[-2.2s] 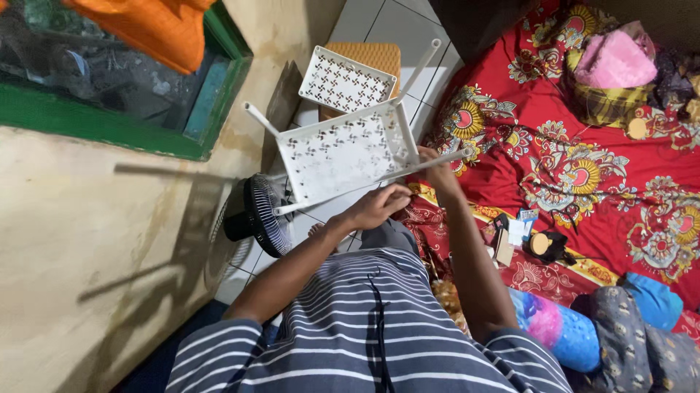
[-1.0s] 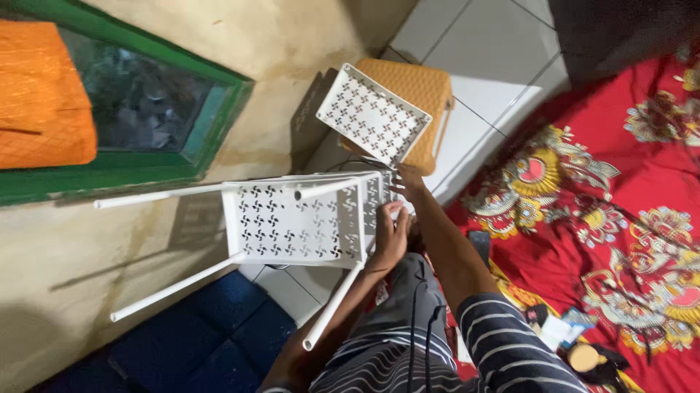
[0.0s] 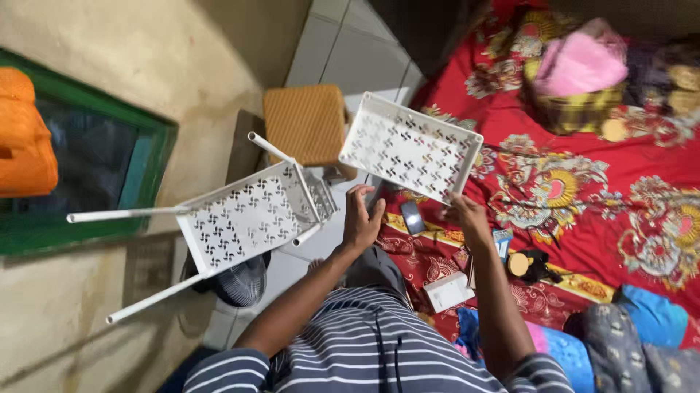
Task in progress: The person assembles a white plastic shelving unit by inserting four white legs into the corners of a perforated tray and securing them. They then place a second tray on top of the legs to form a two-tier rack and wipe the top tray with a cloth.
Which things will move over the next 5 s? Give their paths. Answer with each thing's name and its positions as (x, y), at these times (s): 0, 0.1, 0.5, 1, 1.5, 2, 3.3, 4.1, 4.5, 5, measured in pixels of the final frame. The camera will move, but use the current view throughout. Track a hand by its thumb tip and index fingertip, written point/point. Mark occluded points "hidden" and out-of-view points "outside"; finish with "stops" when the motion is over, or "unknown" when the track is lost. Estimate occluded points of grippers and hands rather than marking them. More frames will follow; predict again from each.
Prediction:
white perforated plastic tray: (411, 148) (418, 158) (409, 219) (349, 234) (264, 187) (248, 179) (252, 184) (250, 185) (255, 186) (276, 186)
left hand: (382, 200)/(370, 188) (381, 210)/(369, 193) (343, 267)/(332, 239) (228, 258)/(245, 225) (142, 275)/(149, 243) (148, 260)/(157, 239) (154, 255)/(162, 235) (152, 256)/(160, 233) (156, 255)/(166, 235) (184, 261)/(186, 239)
right hand: (454, 194)/(445, 197) (465, 208)/(454, 210) (482, 274)/(467, 275) (454, 303)/(437, 298) (372, 206)/(359, 202) (338, 185)/(336, 185) (349, 187)/(335, 188) (347, 193)/(337, 201) (349, 193)/(336, 192) (368, 184)/(351, 170)

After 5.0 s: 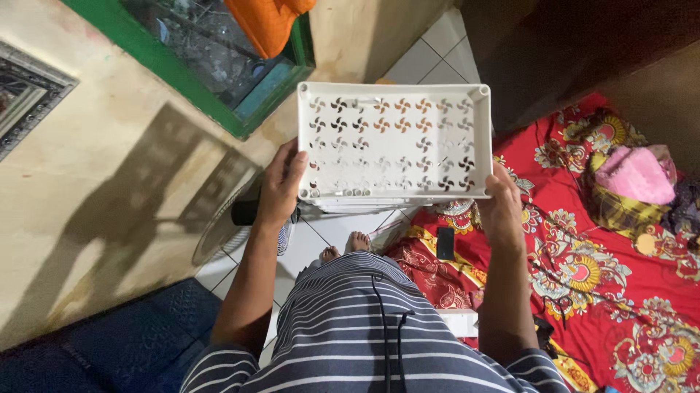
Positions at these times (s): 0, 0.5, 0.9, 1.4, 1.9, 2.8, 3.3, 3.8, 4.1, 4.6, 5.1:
white perforated plastic tray: (394, 141) (392, 143) (393, 146) (392, 156) (400, 164) (412, 173) (421, 164) (417, 160) (418, 159) (419, 156) (423, 160)
left hand: (302, 154)/(305, 139) (290, 86)/(309, 84) (301, 80)/(309, 88) (309, 86)/(313, 100) (315, 98)/(318, 99) (330, 102)/(338, 112) (364, 96)/(349, 71) (387, 121)/(361, 68) (384, 117)/(361, 68) (383, 156)/(354, 99) (375, 159)/(348, 106)
right hand: (492, 178)/(475, 161) (487, 185)/(470, 161) (493, 185)/(471, 164) (516, 132)/(496, 118) (520, 128)/(493, 126) (522, 128)/(500, 135) (521, 121)/(531, 105) (474, 134)/(522, 94) (484, 127)/(521, 92) (472, 168)/(502, 132) (473, 171)/(514, 132)

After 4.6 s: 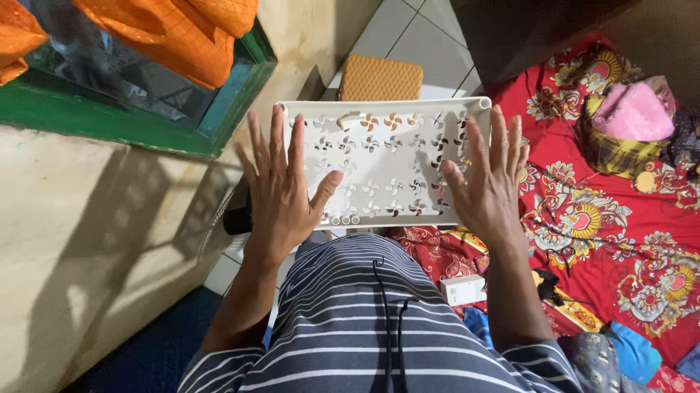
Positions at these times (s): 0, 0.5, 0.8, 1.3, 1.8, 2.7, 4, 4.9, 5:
white perforated plastic tray: (383, 164) (388, 167) (382, 162) (380, 163) (380, 161) (381, 173) (365, 201) (368, 173) (368, 172)
left hand: (342, 173)/(299, 115) (336, 175)/(295, 122) (335, 162)/(289, 102) (356, 87)/(324, 95) (357, 92)/(331, 103) (338, 235)/(333, 213) (307, 244)/(305, 223) (337, 260)/(342, 237) (348, 259)/(349, 236)
right hand: (444, 164)/(472, 119) (445, 168)/(484, 118) (448, 149)/(487, 99) (425, 80)/(431, 72) (428, 85)/(431, 84) (357, 228)/(349, 216) (363, 227)/(363, 214) (469, 240)/(459, 230) (480, 231)/(466, 229)

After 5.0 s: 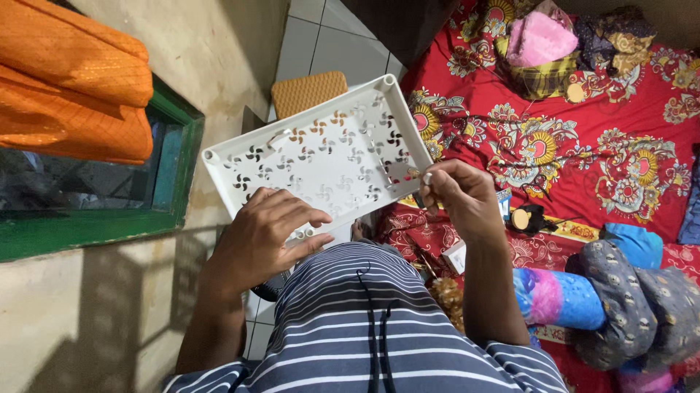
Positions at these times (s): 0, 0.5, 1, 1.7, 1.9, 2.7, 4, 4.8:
small white plastic cap: (427, 177) (441, 169) (426, 171) (433, 169) (429, 170) (431, 158) stops
left hand: (330, 242)/(324, 222) (387, 208)/(377, 192) (404, 201)/(406, 170) (410, 196)/(411, 169) (409, 195)/(407, 170) (399, 192)/(392, 161) (274, 205)/(276, 187) (338, 158)/(333, 99)
right hand: (439, 173)/(428, 177) (444, 165)/(436, 167) (426, 179)/(424, 166) (428, 170)/(419, 153) (426, 171)/(416, 159) (428, 158)/(428, 119) (308, 215)/(293, 208) (392, 126)/(391, 112)

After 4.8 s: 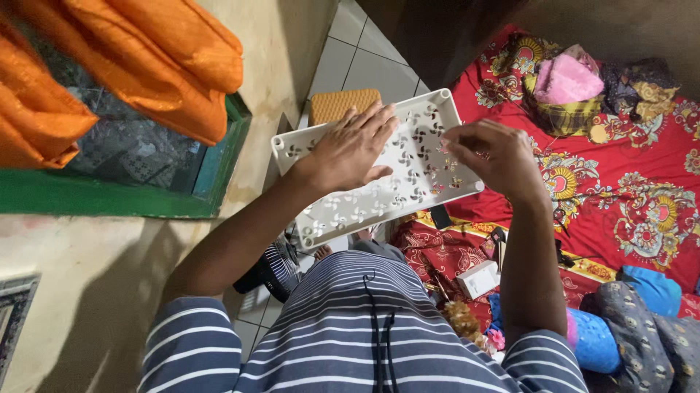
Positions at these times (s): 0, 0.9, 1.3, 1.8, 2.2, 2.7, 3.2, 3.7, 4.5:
white perforated plastic tray: (377, 167) (379, 177) (380, 178) (379, 177) (379, 176) (387, 160) (385, 145) (379, 147) (374, 148)
small white plastic cap: (445, 142) (451, 94) (451, 92) (453, 86) (450, 87) (440, 74) stops
left hand: (390, 173)/(392, 118) (421, 136)/(427, 104) (421, 135)/(433, 93) (421, 135)/(435, 89) (428, 127)/(433, 91) (358, 142)/(352, 132) (331, 187)/(325, 172) (325, 174)/(318, 169) (305, 224)/(301, 214)
right hand: (449, 149)/(449, 136) (447, 103)/(448, 98) (450, 99)/(451, 99) (448, 92)/(448, 92) (449, 90)/(447, 88) (472, 90)/(470, 94) (378, 180)/(371, 176) (347, 211)/(339, 203) (325, 236)/(314, 221)

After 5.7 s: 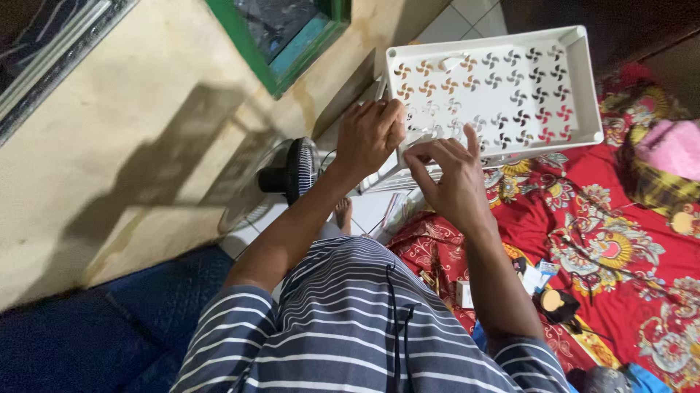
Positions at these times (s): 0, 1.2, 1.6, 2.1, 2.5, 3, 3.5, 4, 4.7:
white perforated plastic tray: (492, 96) (458, 101) (447, 104) (449, 112) (462, 104) (488, 86) (482, 80) (482, 76) (486, 83)
white plastic rack with legs: (396, 175) (364, 190) (370, 188) (377, 187) (394, 185) (433, 164) (433, 166) (434, 168) (411, 155)
left hand: (402, 118)/(397, 115) (404, 178)/(403, 152) (401, 176)/(397, 157) (395, 158)/(399, 149) (390, 145)/(395, 132) (440, 153)/(441, 140) (458, 176)/(463, 169) (476, 173)/(479, 162) (406, 124)/(408, 119)
right hand: (410, 160)/(412, 156) (418, 187)/(428, 189) (414, 185)/(422, 188) (431, 201)/(438, 200) (450, 206)/(458, 202) (468, 188)/(479, 176) (467, 188)/(492, 171) (470, 187)/(490, 168) (475, 184)/(489, 172)

